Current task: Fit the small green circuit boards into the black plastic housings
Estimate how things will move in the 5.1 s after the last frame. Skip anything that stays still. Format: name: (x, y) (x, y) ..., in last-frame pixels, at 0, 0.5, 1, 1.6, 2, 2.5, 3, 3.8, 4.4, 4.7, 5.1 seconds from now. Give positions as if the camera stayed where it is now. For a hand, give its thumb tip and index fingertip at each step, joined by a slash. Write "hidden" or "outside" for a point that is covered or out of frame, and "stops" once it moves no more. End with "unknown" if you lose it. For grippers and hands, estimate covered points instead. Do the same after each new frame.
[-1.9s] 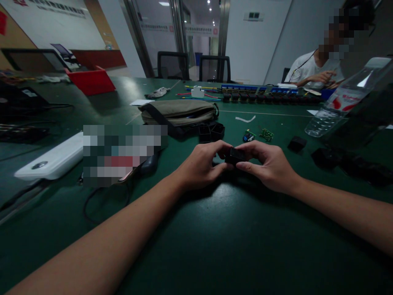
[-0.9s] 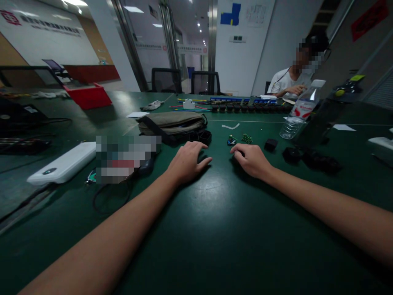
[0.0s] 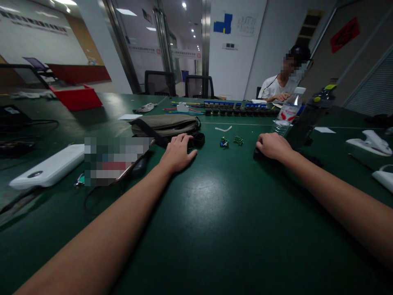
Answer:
black plastic housing: (190, 144) (189, 144) (188, 148) (190, 155) (189, 155) (190, 158) (189, 162) (191, 162) (194, 160) stops
small green circuit board: (238, 141) (238, 141) (238, 141) (238, 142) (226, 152) (202, 164) (217, 156) (217, 157) (214, 157) stops
left hand: (196, 151)/(193, 138) (193, 151)/(191, 139) (189, 155)/(192, 142) (189, 163)/(194, 150) (189, 164)/(194, 151) (189, 165)/(193, 151) (193, 168)/(192, 157) (189, 170)/(195, 156) (195, 169)/(194, 157) (193, 168)/(194, 157) (190, 167)/(193, 156)
right hand: (257, 143)/(258, 146) (257, 147)/(257, 146) (253, 142)/(250, 140) (235, 136)/(233, 138) (228, 157)/(221, 154) (202, 167)/(192, 163) (214, 159)/(212, 153) (215, 158)/(211, 156) (214, 160)/(212, 155) (214, 161)/(213, 153) (211, 161)/(215, 152)

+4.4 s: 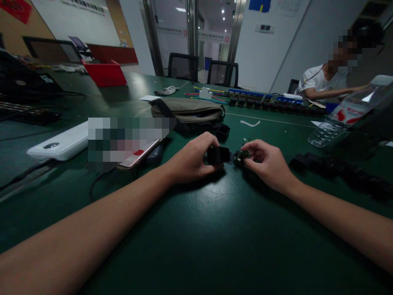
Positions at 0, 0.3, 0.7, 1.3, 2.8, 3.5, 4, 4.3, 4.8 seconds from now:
black plastic housing: (218, 156) (221, 154) (220, 153) (220, 153) (216, 154) (218, 154) (219, 156) (220, 157) (224, 164)
small green circuit board: (242, 155) (243, 155) (243, 152) (240, 152) (241, 156) (239, 154) (239, 155) (236, 158) (236, 165)
left hand: (218, 166)/(219, 152) (216, 164)/(219, 151) (213, 163)/(217, 150) (214, 162)/(218, 148) (216, 165)/(219, 149) (217, 165)/(221, 150) (218, 166)/(223, 152) (217, 167)/(224, 152) (226, 175)/(232, 161)
right hand: (243, 160)/(241, 152) (243, 161)/(242, 151) (241, 160)/(245, 149) (242, 156)/(244, 149) (239, 164)/(237, 153) (243, 162)/(242, 150) (244, 160)/(243, 157) (241, 167)/(239, 155) (237, 175)/(230, 165)

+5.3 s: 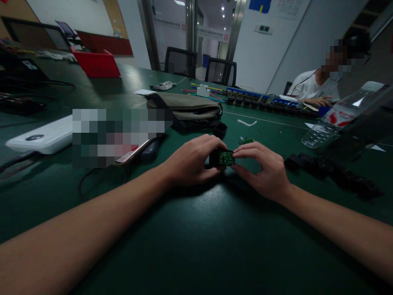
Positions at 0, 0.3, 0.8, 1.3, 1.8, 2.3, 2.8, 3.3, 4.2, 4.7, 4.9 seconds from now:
black plastic housing: (217, 159) (218, 159) (218, 159) (217, 157) (219, 161) (218, 160) (217, 161) (221, 166) (224, 169) (210, 149) (208, 148)
small green circuit board: (226, 158) (227, 159) (227, 158) (229, 157) (227, 161) (225, 160) (226, 160) (229, 166) (216, 152) (210, 146) (208, 145)
left hand: (222, 169)/(225, 154) (223, 171)/(226, 155) (223, 169)/(226, 155) (221, 169)/(225, 155) (224, 172)/(227, 157) (223, 171)/(227, 155) (220, 171)/(226, 155) (221, 176)/(228, 160) (224, 179)/(231, 164) (215, 154)/(215, 139) (213, 153)/(210, 140)
right hand: (235, 167)/(232, 159) (235, 167)/(233, 161) (237, 166)/(236, 163) (238, 164)/(237, 163) (235, 166)/(233, 166) (235, 167)/(230, 166) (235, 167)/(230, 166) (235, 168)/(233, 167) (235, 171)/(232, 172) (229, 170)/(223, 158) (228, 177)/(221, 170)

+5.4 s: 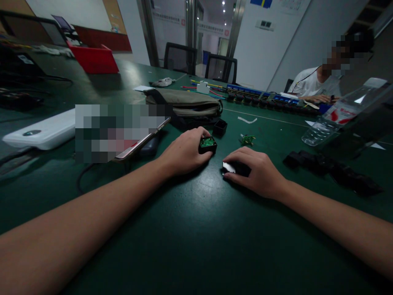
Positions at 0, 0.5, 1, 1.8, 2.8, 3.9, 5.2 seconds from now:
black plastic housing: (208, 146) (216, 156) (222, 164) (224, 163) (223, 166) (235, 166) (287, 154)
black plastic housing: (220, 128) (220, 128) (220, 128) (220, 128) (220, 128) (220, 128) (216, 152)
small green circuit board: (208, 143) (217, 153) (223, 159) hidden hidden hidden hidden
small green circuit board: (247, 139) (247, 139) (247, 139) (247, 139) (247, 139) (247, 139) (244, 155)
flat black housing lid: (229, 167) (229, 173) (244, 159) (225, 156) (223, 160) (234, 161) hidden
left hand: (212, 154)/(210, 139) (219, 165)/(224, 149) (224, 173)/(230, 157) (225, 166)/(225, 153) (221, 167)/(223, 158) (218, 157)/(218, 148) (220, 163)/(214, 149)
right hand: (226, 176)/(223, 164) (227, 181)/(224, 170) (236, 165)/(235, 160) (233, 169)/(232, 165) (231, 168)/(230, 165) (241, 164)/(241, 165) (246, 158)/(244, 155)

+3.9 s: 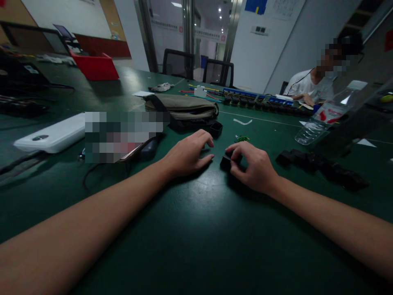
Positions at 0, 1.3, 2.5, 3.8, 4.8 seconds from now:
black plastic housing: (227, 164) (272, 152) stops
black plastic housing: (215, 129) (211, 152) (216, 149) (225, 145) (232, 144)
small green circuit board: (241, 138) (236, 154) (233, 152) (240, 147) (244, 150)
left hand: (212, 157)/(212, 149) (214, 162)/(209, 150) (213, 160)/(217, 146) (217, 153)/(224, 141) (222, 146)/(228, 137)
right hand: (234, 163)/(233, 163) (239, 158)/(237, 154) (233, 158)/(232, 151) (245, 148)/(244, 146) (237, 156)/(241, 156)

